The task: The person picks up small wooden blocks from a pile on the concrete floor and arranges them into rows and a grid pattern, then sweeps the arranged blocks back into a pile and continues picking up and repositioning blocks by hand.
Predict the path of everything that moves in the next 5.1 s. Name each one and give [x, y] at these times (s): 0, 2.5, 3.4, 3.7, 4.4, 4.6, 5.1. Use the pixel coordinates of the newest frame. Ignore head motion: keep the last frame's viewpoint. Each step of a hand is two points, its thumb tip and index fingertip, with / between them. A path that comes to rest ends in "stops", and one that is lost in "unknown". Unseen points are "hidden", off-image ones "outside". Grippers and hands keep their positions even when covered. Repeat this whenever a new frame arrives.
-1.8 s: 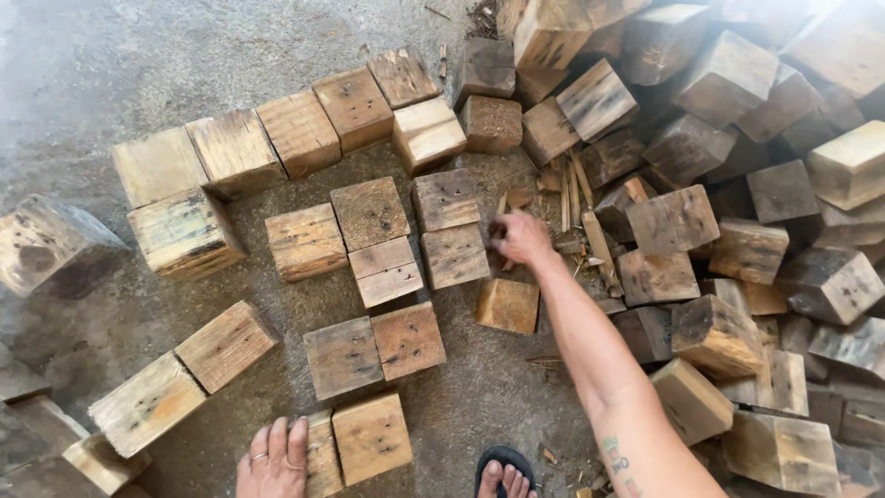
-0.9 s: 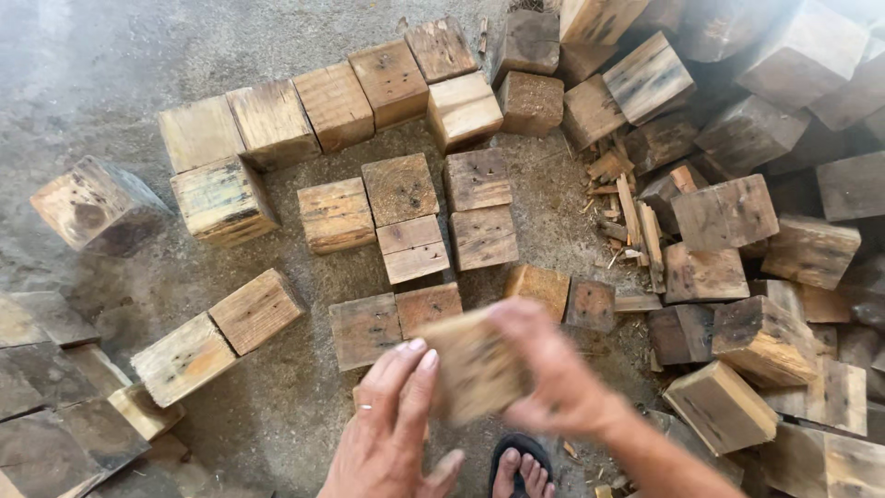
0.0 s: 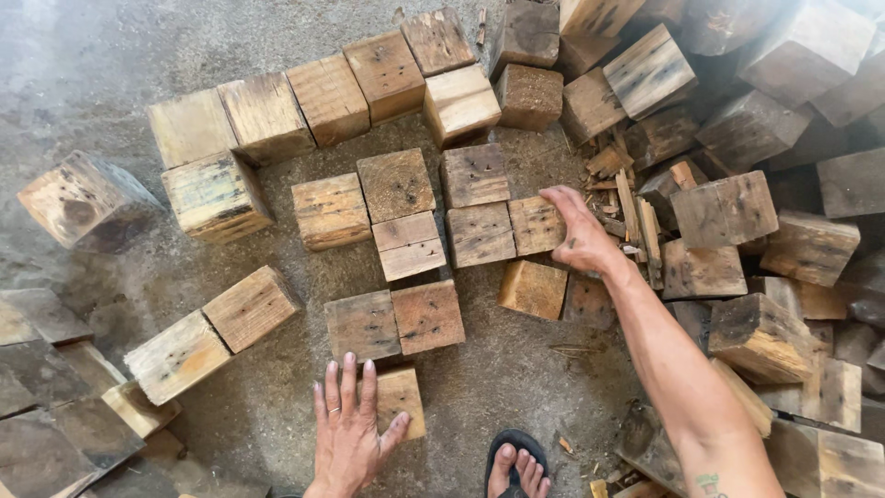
pale wooden block with dark marks: hidden outside [458, 388] [491, 372] [493, 368] [477, 360] [458, 296]
grey-topped wooden block: [362, 326] [362, 326] [362, 326] [362, 326] [343, 330] [323, 340] [323, 344]
reddish wooden block: [427, 317] [427, 317] [427, 317] [427, 317] [421, 322] [399, 336] [396, 348]
left hand: [404, 418]/[365, 365] [397, 424]/[363, 367] [409, 421]/[373, 361] [408, 419]/[372, 362] [413, 368]/[422, 290] [384, 383]/[403, 308] [385, 390]/[401, 318]
right hand: [559, 254]/[540, 193] [844, 471]/outside [477, 428]/[461, 366] [514, 412]/[501, 342] [502, 409]/[510, 344] [486, 399]/[488, 337] [471, 337]/[463, 297]

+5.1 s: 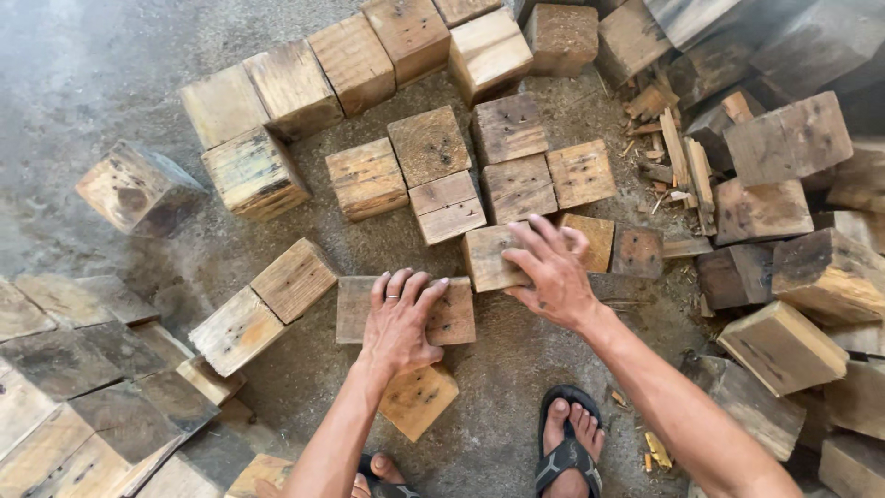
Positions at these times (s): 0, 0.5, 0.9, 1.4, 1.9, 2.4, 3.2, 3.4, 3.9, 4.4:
left hand: [434, 352]/[444, 281] [436, 352]/[444, 281] [435, 353]/[443, 280] [435, 353]/[443, 280] [451, 351]/[441, 275] [442, 224]/[417, 202] [444, 229]/[423, 202] stops
right hand: [516, 296]/[506, 255] [508, 287]/[513, 263] [519, 306]/[537, 273] [563, 311]/[582, 285] [533, 333]/[540, 311] [525, 331]/[545, 288] [516, 314]/[524, 265] [536, 310]/[545, 266] [562, 253]/[567, 219] [523, 297]/[526, 257]

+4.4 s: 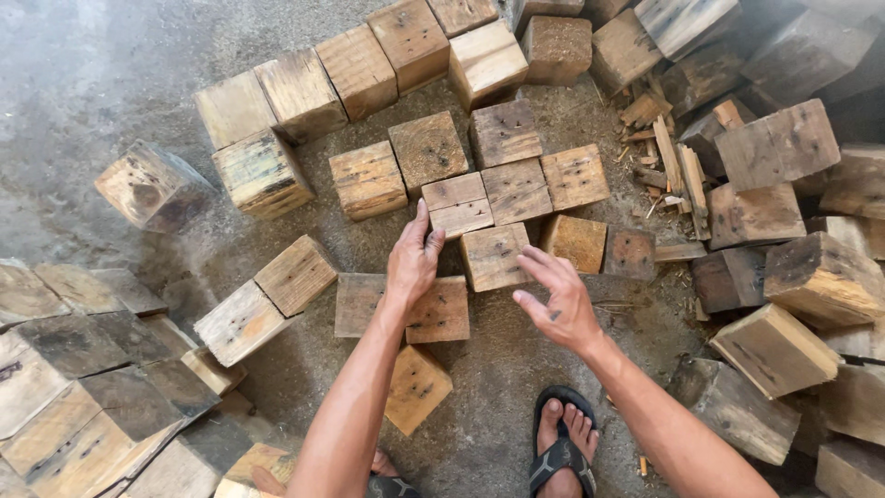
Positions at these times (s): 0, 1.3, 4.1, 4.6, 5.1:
dark-streaked wooden block: hidden hidden outside outside [863, 344]
left hand: [442, 230]/[422, 199] [462, 308]/[450, 267] unknown
right hand: [516, 296]/[521, 257] [515, 326]/[523, 285] outside outside outside

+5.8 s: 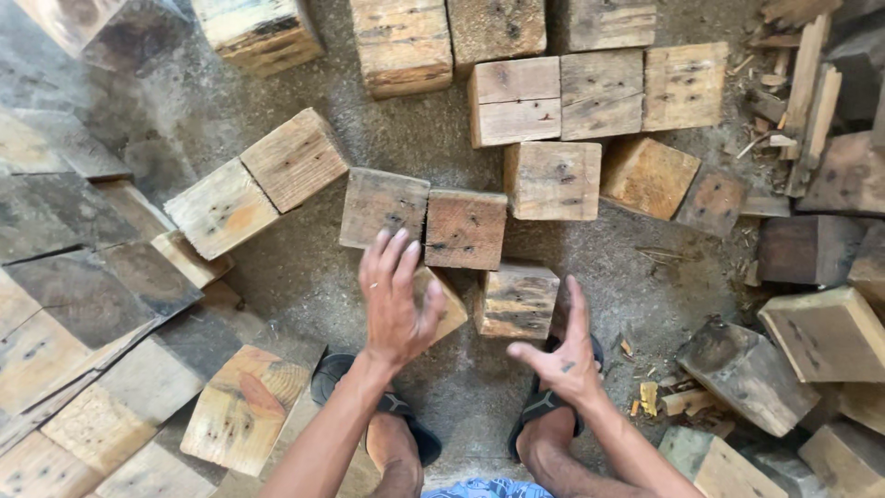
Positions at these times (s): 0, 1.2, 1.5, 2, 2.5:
orange-tan wooden block: [436, 306] [424, 316] stops
dark-streaked wooden block: [517, 300] [492, 312] [488, 313] stops
left hand: [437, 284]/[410, 242] [434, 356]/[440, 279] [440, 348]/[443, 279] [448, 358]/[447, 283] [450, 356]/[443, 278]
right hand: [513, 349]/[575, 277] [493, 355]/[509, 280] [487, 353]/[508, 281] [493, 352]/[507, 284] [481, 356]/[506, 285]

